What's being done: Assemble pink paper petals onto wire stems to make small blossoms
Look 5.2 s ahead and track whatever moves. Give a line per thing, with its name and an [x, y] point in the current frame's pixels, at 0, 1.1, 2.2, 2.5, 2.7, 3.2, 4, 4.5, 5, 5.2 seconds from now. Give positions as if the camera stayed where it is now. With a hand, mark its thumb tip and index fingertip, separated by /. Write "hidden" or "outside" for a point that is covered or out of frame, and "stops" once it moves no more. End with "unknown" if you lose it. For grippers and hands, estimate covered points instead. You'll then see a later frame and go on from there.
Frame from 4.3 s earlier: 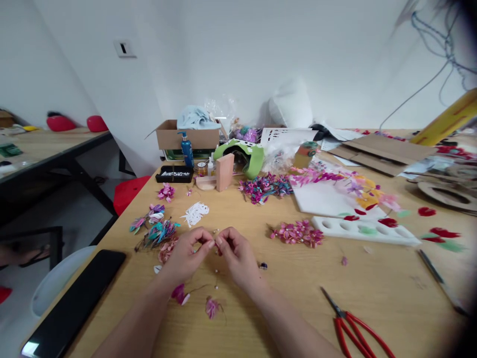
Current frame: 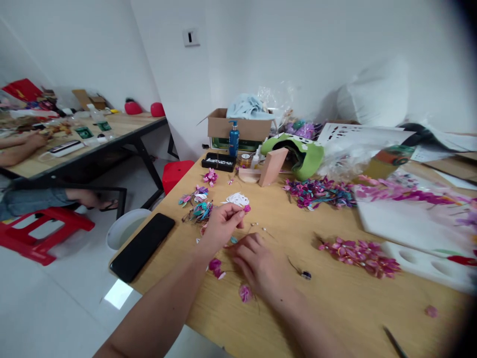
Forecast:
pink paper blossom on wire stem: [247, 209] [244, 205] [258, 222] [258, 223] [256, 219] [254, 215] [258, 223] stops
pale pink petal on wire: hidden hidden [250, 231] [247, 233] [247, 232] [250, 228] [253, 235] [267, 225] [267, 227] hidden
left hand: [246, 212]/[245, 219] [244, 210]/[243, 214] [256, 224]/[257, 227] [256, 225]/[256, 229] [254, 221]/[254, 226] [256, 219]/[253, 223] [259, 226]/[257, 229] [258, 227]/[258, 227] [262, 230]/[261, 232] [263, 231]/[260, 233]
right hand: [236, 255]/[228, 255] [242, 247]/[241, 255] [255, 232]/[255, 239] [253, 238]/[252, 242] [253, 237]/[254, 243] [255, 231]/[256, 239] [253, 235]/[254, 242] [267, 230]/[265, 230] [266, 231]/[267, 235] [266, 228]/[264, 233]

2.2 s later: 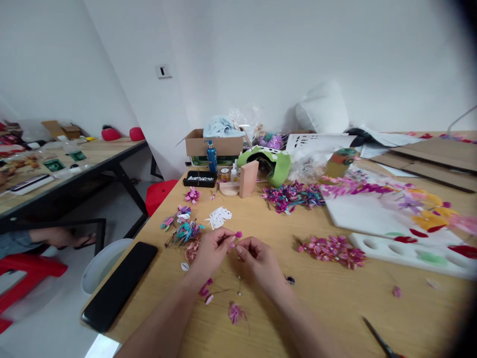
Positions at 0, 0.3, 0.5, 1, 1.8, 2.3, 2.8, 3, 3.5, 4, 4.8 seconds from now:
pink paper blossom on wire stem: [238, 235] [238, 236] [235, 233] [233, 229] [238, 237] [238, 234] [240, 237] [239, 237] [239, 243] [238, 242] [219, 221]
pale pink petal on wire: [232, 246] [230, 248] [229, 247] [231, 242] [234, 249] [245, 237] [245, 239] hidden hidden hidden hidden
left hand: [236, 238]/[238, 240] [236, 238]/[237, 243] [234, 235]/[235, 240] [235, 233]/[234, 237] [238, 239]/[238, 242] [238, 240]/[239, 240] [241, 243]/[242, 245] [242, 244]/[241, 246] [242, 250]/[242, 253] [238, 250]/[240, 252] [225, 229]/[224, 227]
right hand: [236, 246]/[238, 253] [235, 252]/[235, 257] [235, 251]/[237, 257] [236, 245]/[238, 252] [232, 250]/[236, 257] [244, 242]/[245, 242] [243, 244]/[247, 247] [244, 240]/[244, 245] [242, 242]/[242, 245] [244, 240]/[239, 243] [248, 236]/[248, 240]

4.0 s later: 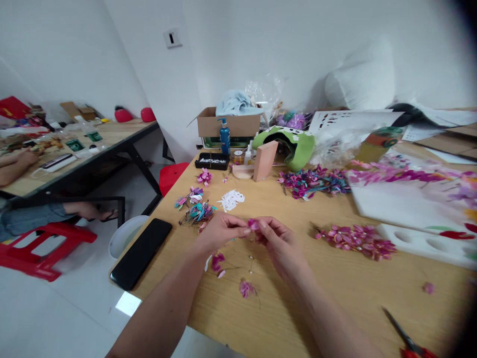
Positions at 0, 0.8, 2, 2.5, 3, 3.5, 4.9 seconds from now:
pink paper blossom on wire stem: [253, 225] [234, 202] [238, 204] [249, 214] [250, 214] [243, 210] [223, 195]
left hand: [253, 232]/[254, 234] [239, 211]/[238, 209] [242, 212]/[241, 213] [252, 221]/[252, 223] [252, 221]/[251, 224] [248, 217]/[247, 219] [229, 204]/[227, 202]
right hand: [259, 223]/[254, 226] [264, 220]/[263, 224] [274, 229]/[270, 234] [254, 231]/[259, 239] [251, 231]/[254, 240] [253, 226]/[254, 239] [252, 265]/[254, 260]

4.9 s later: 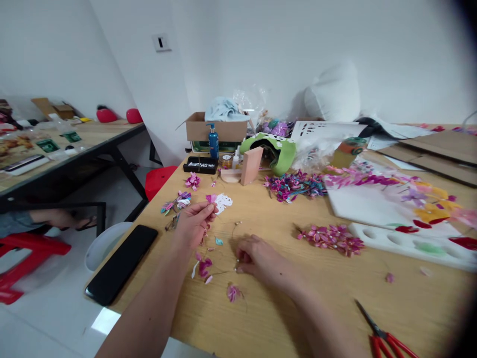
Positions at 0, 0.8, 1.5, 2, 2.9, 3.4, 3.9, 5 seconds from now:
pink paper blossom on wire stem: [211, 199] [218, 204] [238, 219] [234, 215] [239, 220] [240, 221] stops
pearl bead wire stamen: [236, 268] [234, 238] [236, 237] [240, 227] hidden hidden hidden hidden
left hand: [216, 208]/[215, 206] [223, 212]/[221, 211] [238, 226]/[238, 227] [238, 222]/[238, 222] [243, 228]/[244, 229] [243, 226]/[243, 227] [246, 227]/[245, 230] [245, 230]/[247, 234]
right hand: [240, 268]/[241, 263] [239, 233]/[236, 242] [236, 241]/[239, 245] [242, 229]/[244, 235] [239, 233]/[239, 242] [243, 227]/[242, 232] [243, 227]/[241, 231] [248, 229]/[242, 225]

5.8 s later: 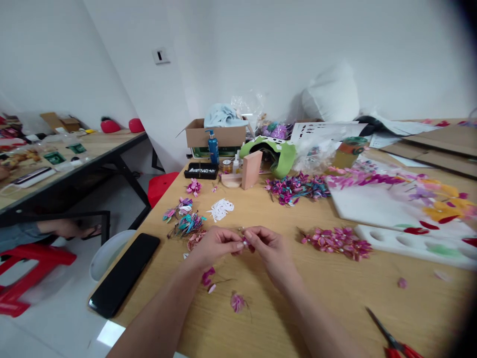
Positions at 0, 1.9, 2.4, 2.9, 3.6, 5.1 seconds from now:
pink paper blossom on wire stem: [244, 241] [172, 201] [178, 200] [198, 205] [226, 216] [241, 225]
magenta petal on wire: [210, 271] [210, 271] [210, 271] [219, 258] [233, 238] [245, 226]
left hand: [247, 246]/[246, 250] [176, 203]/[174, 203] [185, 208]/[184, 207] [201, 213]/[201, 211] [228, 222]/[230, 223] [240, 231]/[243, 234]

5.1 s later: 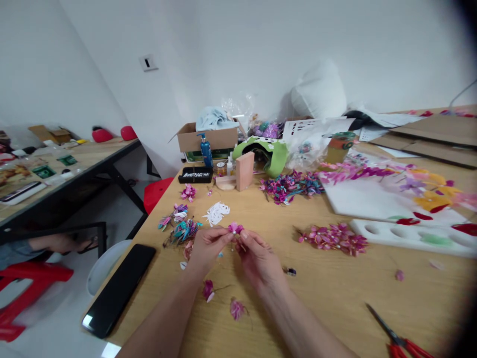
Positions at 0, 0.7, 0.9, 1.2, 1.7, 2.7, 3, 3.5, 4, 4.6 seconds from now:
pink paper blossom on wire stem: [236, 229] [235, 230] [235, 233] [228, 225] [219, 216] [218, 217] [218, 217] [226, 225] stops
magenta petal on wire: [208, 284] [208, 284] [208, 284] [208, 284] [208, 286] [207, 265] [199, 273] [233, 228] [233, 228] [238, 230]
left hand: [235, 235]/[238, 237] [236, 237]/[239, 244] [235, 237]/[238, 243] [226, 229]/[229, 235] [218, 222]/[221, 226] [219, 223]/[220, 226] [219, 224]/[219, 224] [227, 232]/[227, 231] stops
right hand: [242, 234]/[243, 231] [243, 233]/[243, 236] [243, 231]/[242, 238] [239, 231]/[236, 232] [214, 296]/[217, 294] [222, 272]/[220, 277] [223, 253]/[225, 259] [231, 238]/[232, 243] [238, 233]/[237, 234] [240, 232]/[240, 233]

